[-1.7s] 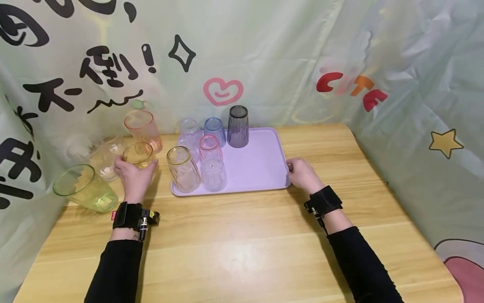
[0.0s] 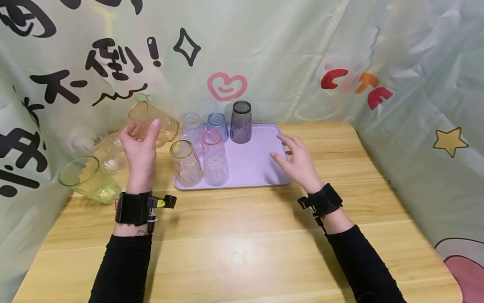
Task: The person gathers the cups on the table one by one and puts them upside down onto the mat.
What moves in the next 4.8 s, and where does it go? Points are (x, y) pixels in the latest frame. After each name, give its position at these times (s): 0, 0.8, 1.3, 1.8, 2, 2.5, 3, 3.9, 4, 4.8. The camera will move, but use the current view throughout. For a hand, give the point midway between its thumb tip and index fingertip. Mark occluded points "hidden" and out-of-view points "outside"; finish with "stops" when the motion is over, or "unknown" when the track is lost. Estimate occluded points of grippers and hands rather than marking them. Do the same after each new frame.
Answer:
short amber glass: (154, 123) (228, 129) (242, 137) (243, 133) (243, 127) (251, 127) (248, 139) (236, 147) stops
left hand: (148, 123) (219, 127) (235, 131) (232, 140) (228, 147) (175, 153) (172, 176) (176, 178) (176, 178) (171, 170)
right hand: (279, 145) (256, 143) (253, 147) (258, 138) (261, 132) (260, 123) (253, 129) (237, 138) (237, 138) (251, 128)

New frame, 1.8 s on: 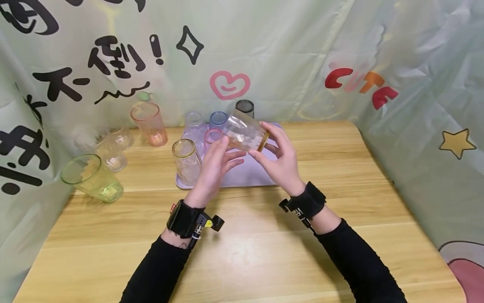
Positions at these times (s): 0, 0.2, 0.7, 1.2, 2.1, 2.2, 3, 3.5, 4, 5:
short amber glass: (246, 133) (246, 127) (253, 127) (250, 138) (237, 145) (237, 145) (243, 143) stops
left hand: (234, 140) (230, 147) (177, 152) (174, 175) (178, 177) (177, 177) (173, 169) (152, 156) (116, 156) (88, 175)
right hand: (261, 138) (264, 132) (263, 122) (255, 128) (240, 137) (239, 137) (254, 127) (279, 134) (292, 148) (295, 155)

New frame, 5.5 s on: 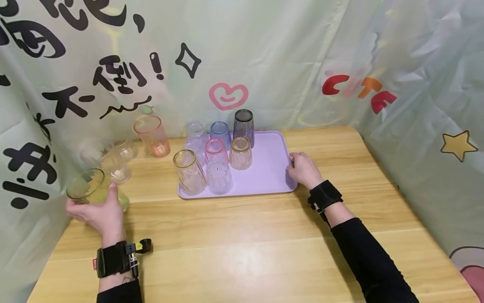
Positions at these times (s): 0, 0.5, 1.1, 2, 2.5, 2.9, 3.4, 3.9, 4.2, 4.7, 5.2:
tall green glass: (97, 189) (114, 187) (147, 177) (204, 167) (212, 167) (224, 155) (254, 144) (256, 155) (251, 167) (247, 170) (245, 170)
left hand: (94, 189) (106, 185) (136, 175) (192, 165) (200, 164) (198, 169) (164, 171) (175, 186) (179, 188) stops
right hand: (295, 160) (284, 146) (261, 147) (227, 173) (231, 173) (245, 160) (267, 138) (260, 146) (252, 154) (247, 158) (247, 157)

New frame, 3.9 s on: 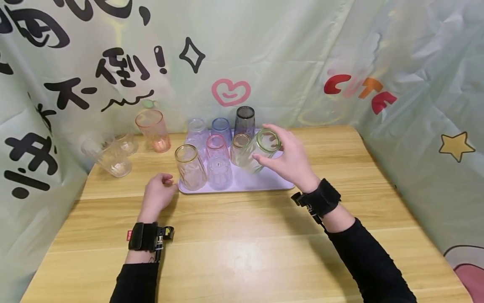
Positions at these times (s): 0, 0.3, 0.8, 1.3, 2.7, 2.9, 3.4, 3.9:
tall green glass: (258, 151) (252, 163) (247, 166) stops
left hand: (176, 181) (180, 183) (182, 183) (182, 183) (125, 146) (105, 142) (98, 149) (107, 150)
right hand: (263, 142) (254, 150) (249, 155) (249, 153) (297, 169) (298, 169) (301, 175) (301, 175)

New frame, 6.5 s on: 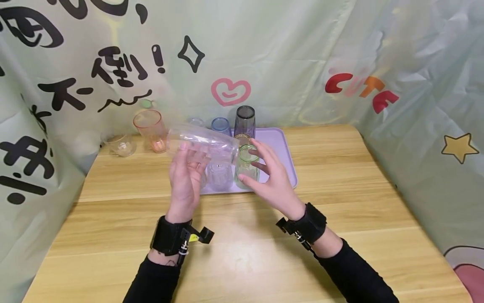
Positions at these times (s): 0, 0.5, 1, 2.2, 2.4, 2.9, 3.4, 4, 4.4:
tall clear glass: (203, 145) (228, 152) (242, 142) (277, 125) (275, 124) stops
left hand: (193, 145) (215, 150) (194, 149) (180, 179) (180, 180) (180, 179) (180, 179) (181, 181) (176, 178)
right hand: (250, 158) (250, 161) (271, 142) (282, 105) (279, 105) (275, 109) (275, 109) (293, 106) (300, 127)

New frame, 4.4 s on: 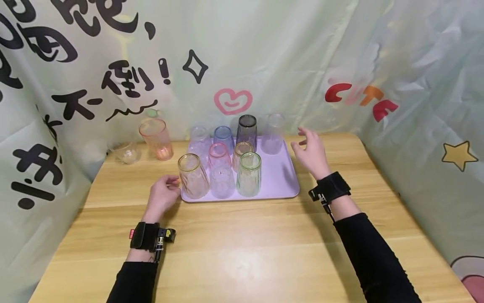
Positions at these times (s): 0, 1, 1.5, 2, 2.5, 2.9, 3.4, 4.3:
tall salmon-pink glass: (157, 139) (157, 139) (157, 139) (157, 139) (157, 142) (159, 140) (163, 132) (198, 128)
left hand: (180, 185) (152, 142) (154, 134) (157, 133) (156, 136) (154, 133) (151, 130) (185, 127)
right hand: (300, 135) (299, 174) (300, 177) (300, 178) (300, 177) (299, 174) (293, 153) (261, 146)

